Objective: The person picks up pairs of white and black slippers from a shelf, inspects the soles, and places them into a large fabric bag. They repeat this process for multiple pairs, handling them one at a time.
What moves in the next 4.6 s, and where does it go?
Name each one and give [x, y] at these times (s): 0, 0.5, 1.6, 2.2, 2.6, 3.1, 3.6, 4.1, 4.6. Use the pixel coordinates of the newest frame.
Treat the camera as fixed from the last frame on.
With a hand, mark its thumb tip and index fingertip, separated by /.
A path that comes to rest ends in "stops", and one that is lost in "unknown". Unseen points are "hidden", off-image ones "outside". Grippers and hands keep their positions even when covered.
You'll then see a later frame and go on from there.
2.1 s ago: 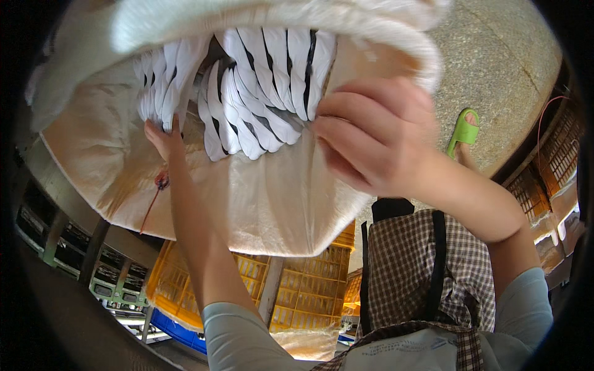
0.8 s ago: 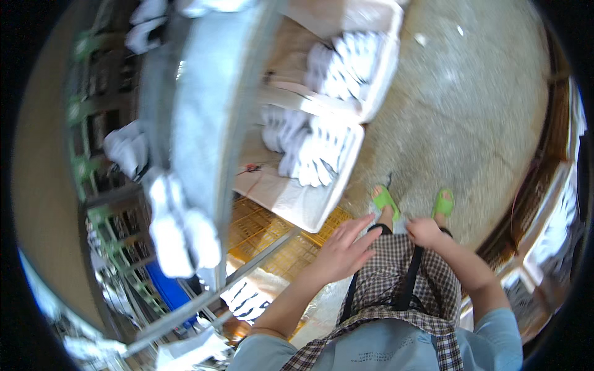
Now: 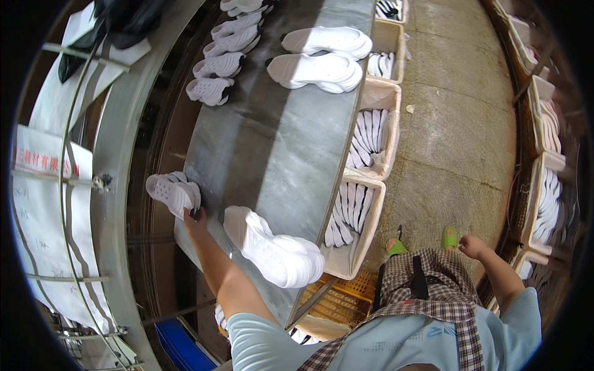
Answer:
stack of three white and black soles: [175, 193] [245, 147] [470, 234] [486, 219] [482, 218] [475, 220] [486, 260] [475, 245] [528, 206]
left hand: [179, 207]/[186, 204] [240, 222]/[255, 208] [461, 206]/[476, 208] [465, 226]/[459, 203] [448, 228]/[440, 202] [430, 230]/[426, 203] [433, 242]/[434, 216] [435, 249]/[437, 229] [413, 298]/[450, 231]
right hand: [461, 248]/[462, 246] [409, 169]/[397, 154] [499, 197]/[469, 221] [526, 227]/[497, 194] [533, 257]/[505, 204] [510, 271]/[502, 207] [514, 235]/[519, 191] [515, 241]/[494, 219] [541, 200]/[511, 192]

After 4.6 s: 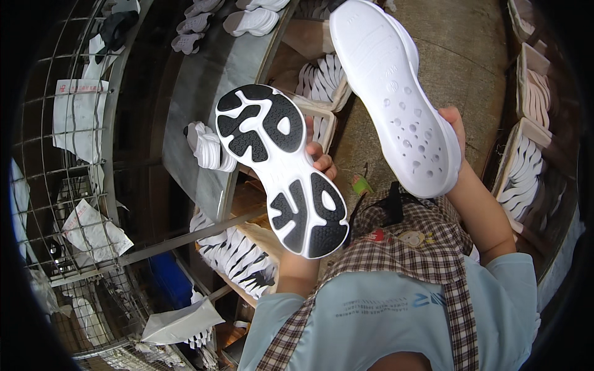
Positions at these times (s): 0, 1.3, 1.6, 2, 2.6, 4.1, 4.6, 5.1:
stack of three white and black soles: [397, 102] [238, 142] [257, 146] [249, 129] [354, 132] [302, 157] [265, 132] [259, 134]
stack of white soles with black tips: [210, 147] [210, 147] [210, 147] [210, 147] [215, 158] [274, 125] [278, 117] [278, 117]
left hand: [263, 166]/[308, 120] [260, 158]/[290, 126] [308, 149]/[323, 141] [314, 167]/[287, 146] [205, 169]/[213, 161] [271, 135]/[277, 139] [264, 140]/[245, 136] [253, 132]/[236, 127]
right hand: [440, 109]/[391, 95] [395, 129]/[357, 113] [354, 152]/[336, 129] [323, 143]/[324, 134] [383, 147]/[371, 155] [296, 155]/[298, 154] [294, 143]/[304, 125] [324, 143]/[324, 138]

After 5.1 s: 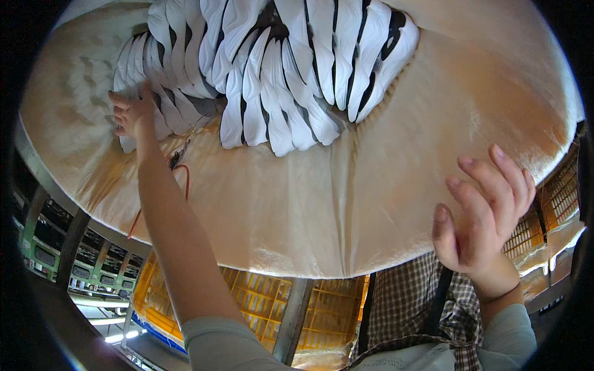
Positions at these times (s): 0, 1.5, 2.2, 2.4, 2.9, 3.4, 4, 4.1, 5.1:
stack of three white and black soles: [153, 97] [152, 61] hidden hidden hidden hidden hidden hidden hidden
left hand: [147, 81]/[108, 94] [255, 33]/[229, 7] unknown
right hand: [450, 208]/[458, 185] [401, 231]/[413, 222] [556, 231]/[554, 224] [571, 220]/[570, 214] unknown

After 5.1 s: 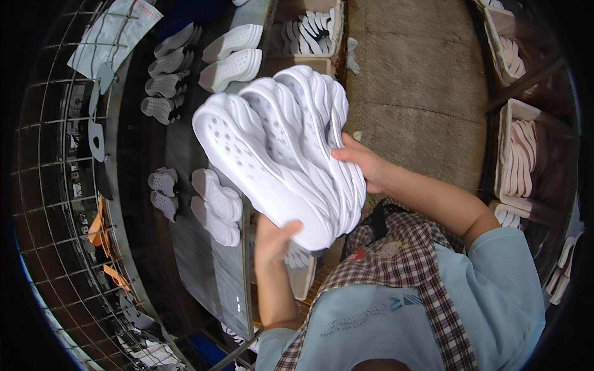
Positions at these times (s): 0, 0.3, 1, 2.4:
stack of four white and black soles: [283, 158] [308, 165] [325, 172] [291, 149]
left hand: [298, 221]/[287, 190] [279, 168]/[279, 158] [298, 168]/[309, 163] [269, 181]/[267, 158]
right hand: [332, 151]/[321, 137] [339, 144]/[319, 157] [352, 146]/[341, 164] [344, 195]/[346, 137]

